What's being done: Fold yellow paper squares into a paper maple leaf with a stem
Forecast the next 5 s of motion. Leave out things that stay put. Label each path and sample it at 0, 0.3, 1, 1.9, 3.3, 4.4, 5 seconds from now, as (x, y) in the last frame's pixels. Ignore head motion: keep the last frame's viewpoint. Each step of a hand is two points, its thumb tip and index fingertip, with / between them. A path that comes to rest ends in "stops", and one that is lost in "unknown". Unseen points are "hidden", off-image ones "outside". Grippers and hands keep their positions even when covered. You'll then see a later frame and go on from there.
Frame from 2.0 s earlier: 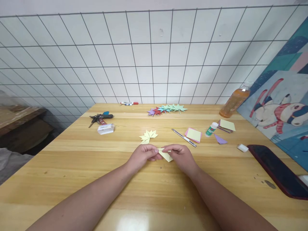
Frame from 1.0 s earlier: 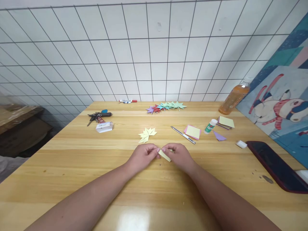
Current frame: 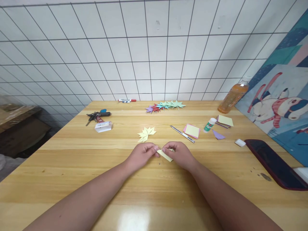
folded yellow paper triangle: (165, 155) (165, 155) (165, 156) (160, 155) (156, 151) (158, 145) (158, 143)
left hand: (158, 147)/(160, 153) (159, 148)/(158, 151) (157, 151)/(155, 156) (164, 153)/(161, 160) (161, 150)/(158, 158) (159, 147)/(158, 153) (159, 149)/(160, 155)
right hand: (164, 149)/(163, 153) (164, 149)/(163, 153) (165, 150)/(166, 153) (161, 147)/(159, 145) (161, 151)/(163, 154) (165, 150)/(158, 148) (162, 148)/(161, 148)

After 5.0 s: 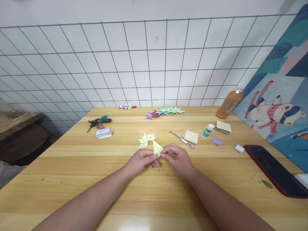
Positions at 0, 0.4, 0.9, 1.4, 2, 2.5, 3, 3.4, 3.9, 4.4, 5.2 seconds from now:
right hand: (162, 154)/(161, 154) (161, 155)/(162, 156) (162, 154)/(163, 146) (162, 152)/(162, 157) (161, 154)/(159, 154) (160, 154)/(162, 158) (162, 151)/(164, 154) (161, 152)/(166, 156) (161, 152)/(166, 157) (160, 154)/(164, 156) (161, 156)/(164, 160)

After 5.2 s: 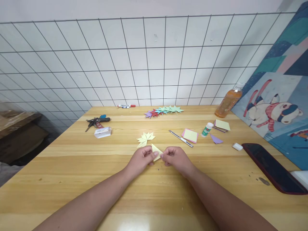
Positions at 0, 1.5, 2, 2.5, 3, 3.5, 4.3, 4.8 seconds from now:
left hand: (159, 153)/(158, 156) (157, 155)/(154, 161) (155, 151)/(151, 158) (154, 151)/(150, 158) (155, 150)/(150, 158) (155, 147)/(154, 155) (156, 153)/(151, 161) (156, 153)/(154, 159)
right hand: (160, 155)/(164, 158) (163, 152)/(164, 155) (168, 142)/(169, 149) (169, 141)/(170, 146) (169, 141)/(169, 145) (167, 144)/(168, 150) (170, 145)/(167, 146) (170, 144)/(169, 146)

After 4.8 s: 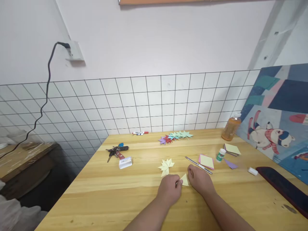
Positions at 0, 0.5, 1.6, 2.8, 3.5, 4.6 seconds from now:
folded yellow paper triangle: (184, 180) (183, 181) (179, 179) (179, 179) (181, 165) (184, 169)
left hand: (180, 182)/(179, 189) (179, 181)/(178, 188) (179, 180)/(175, 188) (179, 179)/(179, 183) (184, 166)/(180, 165) (180, 173)/(183, 176)
right hand: (191, 171)/(190, 174) (190, 171)/(189, 173) (185, 176)/(182, 174) (183, 184)/(179, 177) (185, 169)/(180, 161) (183, 168)/(185, 173)

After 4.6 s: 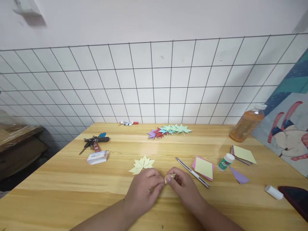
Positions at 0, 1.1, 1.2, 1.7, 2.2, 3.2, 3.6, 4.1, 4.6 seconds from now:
folded yellow paper triangle: (168, 178) (163, 179) (161, 181) (161, 181) (165, 194) (164, 189) (165, 184) (167, 180) (166, 173)
left hand: (161, 183)/(165, 187) (163, 183)/(163, 167) (164, 183)/(163, 171) (158, 174)/(164, 172) (164, 181)/(164, 178) (164, 179)/(164, 171) (162, 175)/(164, 170) (167, 182)/(166, 182) (164, 172)/(163, 178)
right hand: (167, 176)/(169, 182) (168, 176)/(168, 183) (168, 179)/(166, 185) (171, 178)/(164, 176) (172, 182)/(163, 186) (169, 175)/(165, 178) (168, 176)/(169, 180) (169, 174)/(170, 177) (166, 178)/(169, 185)

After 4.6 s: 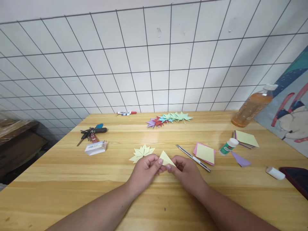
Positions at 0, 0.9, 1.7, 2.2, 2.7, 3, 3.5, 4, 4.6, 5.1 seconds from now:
folded yellow paper triangle: (167, 160) (163, 162) (169, 172) (167, 171) (166, 172) (167, 172) (168, 171) (169, 174) (165, 164) (165, 170)
left hand: (165, 160)/(164, 165) (162, 158)/(163, 164) (168, 166)/(167, 174) (165, 163)/(166, 171) (167, 163)/(165, 173) (167, 165)/(165, 174) (167, 166)/(166, 174) (168, 168)/(167, 176) (165, 161)/(165, 166) (165, 165)/(165, 171)
right hand: (167, 165)/(170, 171) (170, 163)/(173, 173) (170, 165)/(167, 166) (171, 166)/(167, 168) (171, 167)/(167, 169) (169, 165)/(166, 166) (169, 163)/(170, 171) (169, 164)/(171, 172) (167, 164)/(170, 170) (168, 166)/(168, 169)

